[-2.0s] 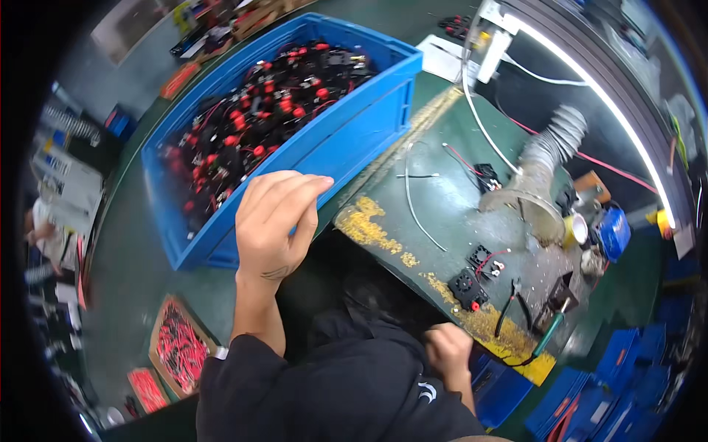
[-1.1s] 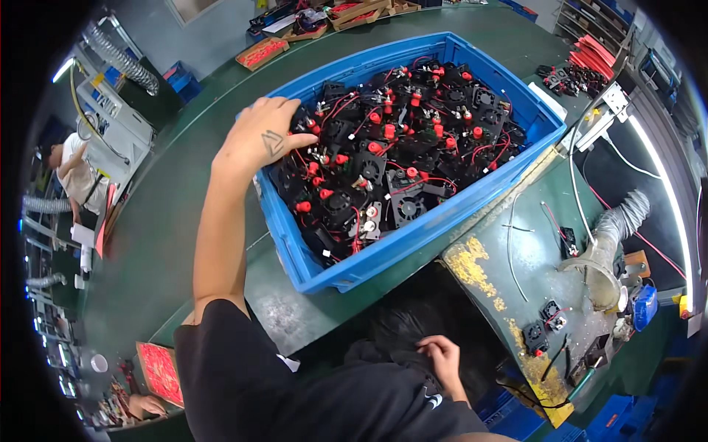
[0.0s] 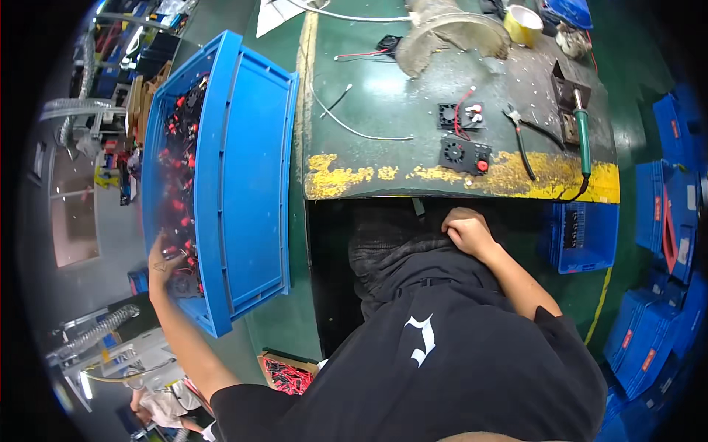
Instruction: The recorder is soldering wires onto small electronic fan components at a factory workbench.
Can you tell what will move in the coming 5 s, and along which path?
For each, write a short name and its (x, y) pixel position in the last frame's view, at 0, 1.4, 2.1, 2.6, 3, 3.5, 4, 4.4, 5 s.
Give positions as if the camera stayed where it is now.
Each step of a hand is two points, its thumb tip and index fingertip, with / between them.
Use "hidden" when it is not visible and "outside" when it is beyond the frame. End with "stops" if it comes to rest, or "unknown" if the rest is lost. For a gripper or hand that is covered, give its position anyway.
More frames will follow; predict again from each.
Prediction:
bunch of black fan plates: hidden (151, 275) (373, 84) (402, 97) (417, 99) (418, 98) (422, 91) (422, 109) (401, 122)
left hand: (183, 256)/(165, 230) (159, 282)/(138, 258) (368, 104)/(375, 67) (404, 125)/(391, 75) (429, 129)/(411, 85) (393, 135)/(387, 109) (439, 135)/(447, 97) (432, 137)/(431, 106) (382, 117)/(392, 103)
right hand: (448, 229)/(449, 229) (463, 223)/(460, 224) (471, 221)/(467, 221) (474, 224)/(467, 217) (472, 223)/(467, 219) (468, 222)/(464, 219) (460, 218)/(457, 210) (457, 218)/(455, 210) (460, 222)/(457, 220)

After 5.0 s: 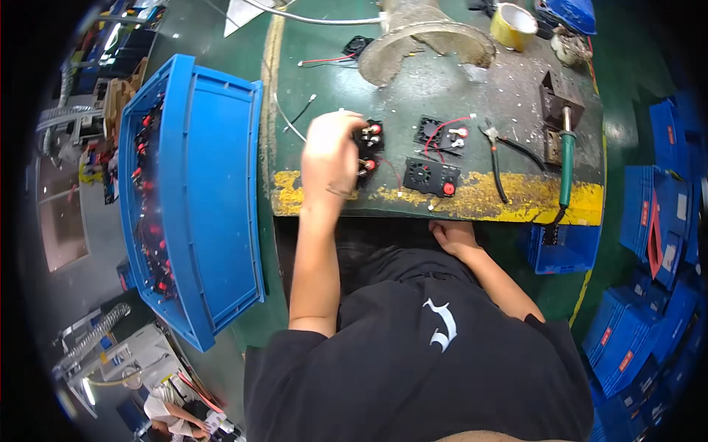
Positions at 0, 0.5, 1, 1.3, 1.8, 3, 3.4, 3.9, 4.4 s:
black fan plate with terminals: (440, 135) (440, 135) (440, 135) (440, 135) (440, 135) (442, 132) (447, 132) (444, 118) (459, 121)
silver solder wire: (290, 124) (282, 135) (265, 165) (347, 180) (325, 147) (374, 108) (382, 107) (376, 113) (384, 111)
green-handled soldering iron: (568, 141) (568, 141) (568, 141) (571, 146) (588, 148) (612, 204) (614, 212) (600, 194) (581, 192)
left hand: (348, 136)/(358, 123) (317, 158)/(313, 154) (272, 162)/(268, 161) (356, 177)/(353, 174) (379, 158)/(378, 153) (419, 130)/(430, 112) (441, 140)/(441, 108) (426, 122)/(429, 114) (465, 115)/(432, 97)
right hand: (434, 229)/(432, 227) (460, 247)/(451, 244) (573, 174)/(584, 148) (560, 164)/(568, 145) (594, 172)/(594, 151) (630, 241)/(620, 210) (633, 254)/(623, 218) (625, 234)/(610, 198) (607, 228)/(593, 196)

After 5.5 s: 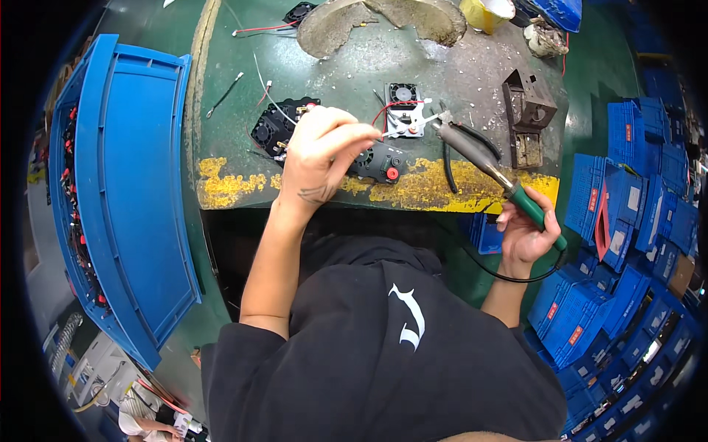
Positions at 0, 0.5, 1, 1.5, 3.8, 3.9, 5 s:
silver solder wire: (285, 115) (269, 120) (271, 119) (274, 117) (281, 115) (281, 115) (265, 124)
green-handled soldering iron: (513, 191) (510, 169) (507, 165) (503, 169) (500, 170) stops
left hand: (365, 140)/(373, 131) (372, 140)/(377, 130) (365, 139)/(377, 131) (370, 137)/(380, 129) (382, 132)/(387, 123) (381, 132)/(386, 123) (365, 134)/(364, 128)
right hand: (554, 213)/(528, 185) (552, 182)/(521, 160) (547, 177)/(517, 157) (539, 180)/(513, 161) (533, 183)/(509, 163) stops

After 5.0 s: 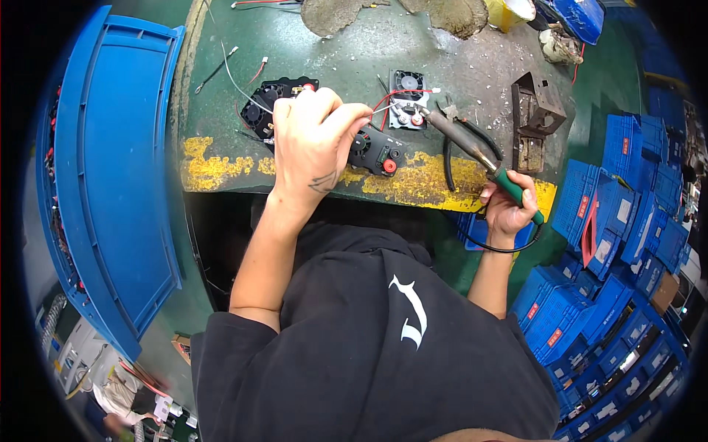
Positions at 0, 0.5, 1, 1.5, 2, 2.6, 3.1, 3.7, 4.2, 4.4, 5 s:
silver solder wire: (257, 103) (262, 101) (265, 100) (263, 101) (263, 101) (267, 101) (271, 100) (273, 99) (272, 97) (258, 104) (280, 127)
green-handled soldering iron: (498, 175) (501, 177) (498, 179) (497, 175) (508, 174) (507, 169) (510, 160) (511, 158) (509, 158) (513, 162) (520, 176)
left hand: (365, 122)/(364, 114) (366, 125)/(360, 116) (366, 128)/(367, 117) (364, 127)/(365, 117) (366, 126)/(363, 117) (369, 129)/(372, 114) (374, 124)/(374, 117) (372, 123)/(376, 120) (376, 119)/(373, 114) (362, 121)/(359, 113) (359, 179)/(365, 153)
right hand: (530, 193)/(510, 171) (530, 197)/(512, 174) (527, 205)/(509, 179) (527, 196)/(509, 173) (537, 193)/(517, 168) (543, 189)/(519, 163) (550, 176)/(521, 153) (551, 173)/(522, 152) (549, 175)/(521, 152) (552, 180)/(525, 157) (553, 198)/(532, 169)

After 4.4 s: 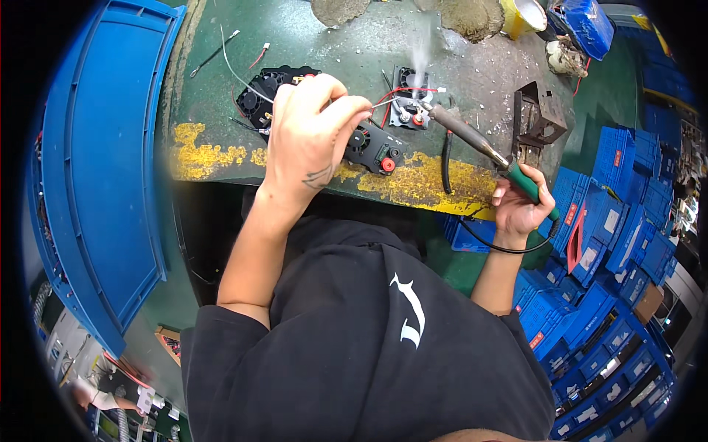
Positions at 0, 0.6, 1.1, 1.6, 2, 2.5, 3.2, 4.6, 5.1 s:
black fan plate with terminals: (410, 98) (410, 98) (410, 98) (410, 98) (410, 98) (410, 98) (410, 98) (421, 118) (261, 27)
black fan plate with terminals: (373, 148) (373, 148) (378, 141) (372, 144) (371, 118) (357, 89) stops
silver solder wire: (256, 92) (272, 119) (282, 93) (320, 55) (282, 112) (263, 99) (243, 98) stops
green-handled soldering iron: (510, 168) (516, 181) (515, 194) (517, 200) (515, 187) (509, 216) (527, 192) (521, 199) (516, 195)
left hand: (364, 116)/(362, 108) (357, 175)/(365, 150) (363, 161)/(362, 150) (382, 124)/(384, 117) (378, 162)/(382, 138) (347, 141)/(367, 114) (174, 354)/(159, 342) (394, 149)/(442, 80) (276, 74)/outside
right hand: (546, 188)/(522, 164) (547, 205)/(528, 176) (545, 219)/(531, 189) (544, 227)/(532, 197) (544, 211)/(529, 183) (534, 245)/(524, 217) (549, 231)/(540, 188) (541, 231)/(537, 199) (533, 225)/(530, 195)

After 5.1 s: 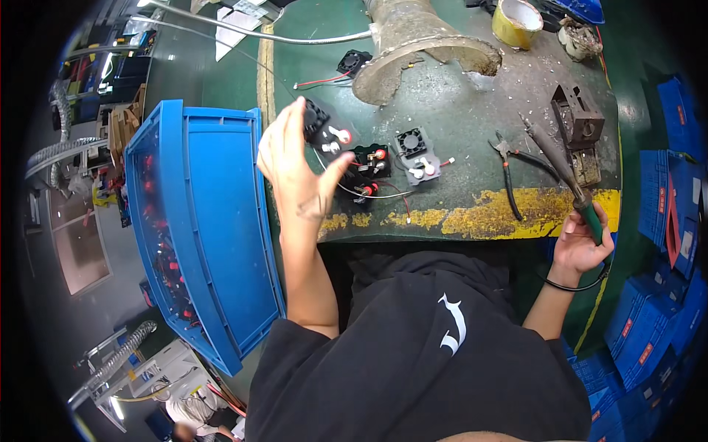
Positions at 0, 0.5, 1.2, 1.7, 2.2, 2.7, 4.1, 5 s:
black fan plate with terminals: (327, 129) (340, 96) (333, 93) stops
black fan plate with terminals: (417, 155) (417, 155) (417, 155) (417, 155) (417, 155) (408, 147) (441, 154) (441, 154)
silver solder wire: (341, 186) (341, 186) (341, 186) (341, 186) (341, 186) (341, 186) (339, 184) (351, 160)
green-handled soldering iron: (584, 204) (579, 199) (589, 202) (599, 215) (607, 207) (605, 203) (588, 197) (552, 220)
black-handled cutting pliers: (513, 161) (513, 161) (513, 161) (513, 161) (498, 156) (442, 115) stops
left hand: (352, 158)/(307, 101) (356, 119)/(321, 76) (436, 189)/(435, 172) (511, 206)/(517, 197) (501, 184)/(501, 181) (459, 163)/(455, 156) (419, 179)/(415, 170) (411, 175)/(415, 166)
right hand: (607, 229)/(596, 200) (605, 226)/(592, 195) (612, 227)/(598, 194) (621, 244)/(612, 212) (627, 239)/(618, 207) (626, 234)/(617, 201) (615, 223)/(600, 191) (585, 241)/(563, 214)

